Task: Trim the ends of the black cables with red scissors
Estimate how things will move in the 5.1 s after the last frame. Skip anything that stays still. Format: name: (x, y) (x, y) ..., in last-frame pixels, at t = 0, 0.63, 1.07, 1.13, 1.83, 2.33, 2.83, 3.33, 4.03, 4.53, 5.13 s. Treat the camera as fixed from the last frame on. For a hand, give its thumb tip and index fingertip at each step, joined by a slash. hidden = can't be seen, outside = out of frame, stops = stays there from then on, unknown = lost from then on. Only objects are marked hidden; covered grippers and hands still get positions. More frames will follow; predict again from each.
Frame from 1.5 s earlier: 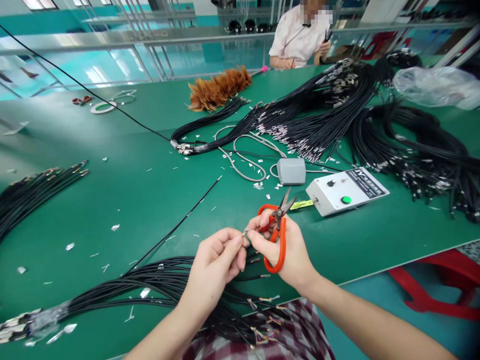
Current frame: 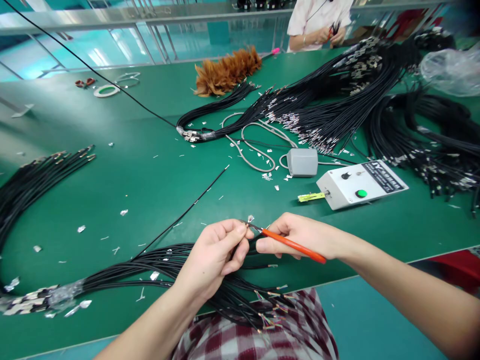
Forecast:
red-handled scissors: (287, 242) hidden hidden hidden (283, 244) (278, 235) (277, 240) (286, 245) (285, 245) (300, 232) (286, 223)
bundle of black cables: (150, 267) (124, 275) (108, 283) (112, 280) (145, 267) (147, 268) (146, 268) (145, 268) (149, 269) (151, 270) (156, 269)
left hand: (253, 224)/(252, 239) (244, 227)/(245, 242) (237, 218)/(238, 233) (241, 219)/(239, 231) (249, 219)/(242, 228) (250, 223)/(243, 234) (245, 225)/(240, 241) (246, 224)/(243, 234) (254, 230)/(248, 233) (265, 238)/(259, 248) (270, 267)/(270, 276)

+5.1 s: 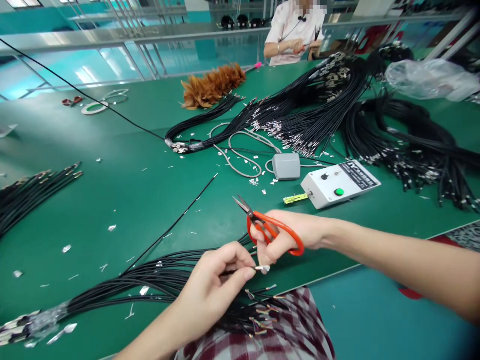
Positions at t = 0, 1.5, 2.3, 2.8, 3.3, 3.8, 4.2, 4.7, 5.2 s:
red-handled scissors: (269, 226) (272, 223) (264, 220) (267, 220) (268, 221) (252, 230) (277, 208) (265, 221) (266, 225)
bundle of black cables: (143, 280) (135, 279) (135, 279) (138, 278) (134, 280) (133, 280) (133, 278) (136, 276) (137, 277)
left hand: (255, 269)/(255, 278) (241, 235)/(241, 247) (236, 232)/(236, 243) (240, 230)/(239, 242) (238, 235)/(238, 251) (242, 254)/(238, 266) (242, 234)/(243, 241) (243, 232)/(235, 244) (241, 231)/(236, 241)
right hand: (265, 271)/(264, 248) (241, 233)/(257, 225) (233, 231)/(249, 221) (237, 229)/(255, 219) (239, 234)/(251, 222) (229, 230)/(243, 226) (260, 207)/(266, 206) (236, 232)/(253, 222) (238, 231)/(255, 224)

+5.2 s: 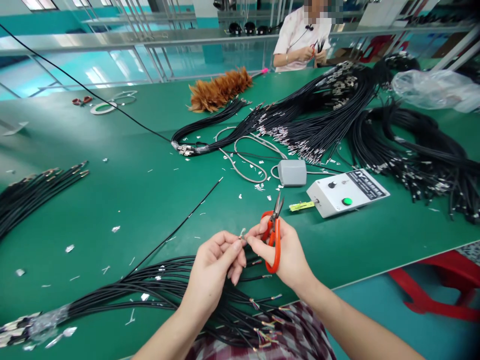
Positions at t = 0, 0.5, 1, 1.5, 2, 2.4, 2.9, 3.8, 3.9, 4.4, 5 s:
red-handled scissors: (274, 233) (264, 220) (273, 227) (267, 249) (266, 251) (272, 251) (263, 247) (285, 254) (278, 261) (294, 244) (279, 241)
left hand: (248, 238)/(242, 248) (245, 245)/(244, 245) (239, 246)/(242, 235) (238, 252)/(239, 236) (238, 253)/(238, 235) (237, 248)/(236, 233) (242, 248)/(236, 232) (249, 255)/(255, 263) (250, 257)/(255, 266) (252, 249)/(253, 257) (250, 248)/(248, 251)
right hand: (245, 238)/(262, 231) (240, 234)/(251, 228) (251, 227)/(253, 234) (248, 261)/(276, 253) (248, 258)/(276, 255) (252, 254)/(280, 256) (247, 252)/(270, 253) (263, 251)/(268, 254) (268, 251)/(265, 257) (261, 244)/(277, 245) (251, 241)/(266, 237)

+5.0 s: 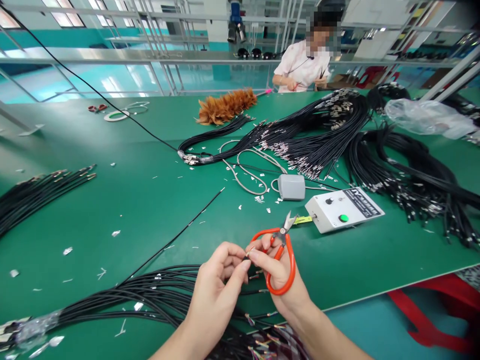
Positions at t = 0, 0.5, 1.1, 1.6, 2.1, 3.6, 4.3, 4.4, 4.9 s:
red-handled scissors: (277, 254) (280, 255) (282, 256) (281, 307) (277, 303) (290, 231) (283, 251) (283, 251) (275, 257)
left hand: (249, 259)/(247, 262) (247, 260)/(256, 245) (244, 251)/(246, 258) (248, 245)/(246, 250) (246, 254)/(247, 259) (249, 240)/(255, 250) (248, 256)/(249, 269) stops
right hand: (251, 252)/(265, 250) (252, 252)/(264, 251) (252, 248)/(267, 250) (269, 282)/(275, 334) (266, 272)/(275, 331) (264, 228)/(270, 229) (262, 249)/(269, 247) (260, 252)/(269, 248) (254, 260)/(263, 256)

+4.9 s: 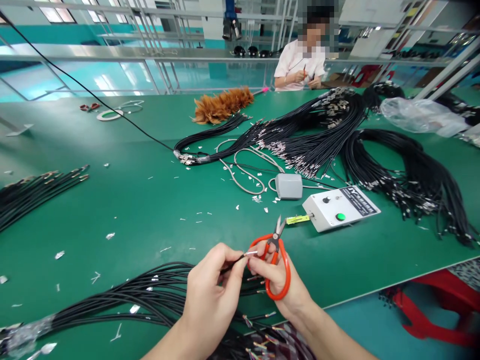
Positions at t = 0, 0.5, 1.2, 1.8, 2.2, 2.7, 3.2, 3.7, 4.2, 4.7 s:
red-handled scissors: (272, 258) (277, 253) (281, 252) (275, 254) (284, 251) (280, 253) (283, 251) (286, 271) (279, 279) (278, 276)
bundle of black cables: (135, 292) (137, 292) (137, 293) (139, 293) (141, 291) (144, 290) (143, 292) (140, 294) (145, 293) (146, 293)
left hand: (241, 259)/(244, 269) (245, 266)/(249, 276) (252, 263)/(248, 278) (252, 259)/(250, 273) (255, 260)/(250, 271) (251, 257)/(248, 272) (250, 255)/(246, 271) (242, 250)/(242, 256) (247, 254)/(243, 265) (250, 255)/(246, 264)
right hand: (251, 261)/(261, 256) (257, 260)/(264, 253) (261, 254)/(268, 253) (257, 257)/(264, 253) (262, 256)/(270, 253) (254, 258)/(264, 252) (252, 256)/(269, 251) (256, 269)/(271, 270) (249, 290)/(281, 287) (250, 287)/(276, 295)

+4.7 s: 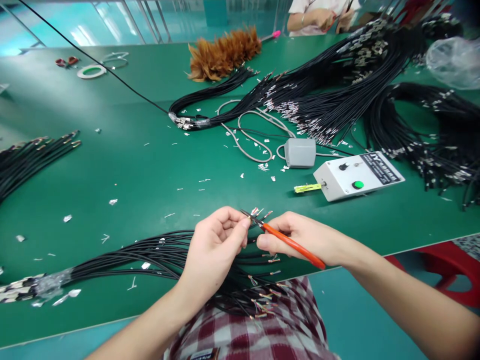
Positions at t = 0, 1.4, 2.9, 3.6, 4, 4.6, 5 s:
red-handled scissors: (285, 241) (275, 239) (286, 249) (305, 218) (270, 261) (288, 241) (291, 202)
bundle of black cables: (143, 254) (137, 257) (140, 255) (139, 258) (140, 258) (131, 257) (120, 261)
left hand: (255, 220)/(250, 229) (247, 216)/(245, 227) (248, 229)/(252, 234) (260, 235)/(259, 248) (270, 254)/(278, 264) (241, 233)/(250, 233) (257, 219)/(248, 227)
right hand: (255, 250)/(281, 258) (247, 240)/(276, 242) (257, 249)/(286, 249) (275, 231)/(285, 228) (280, 245)/(279, 254) (276, 267)/(277, 240) (271, 198)/(280, 198)

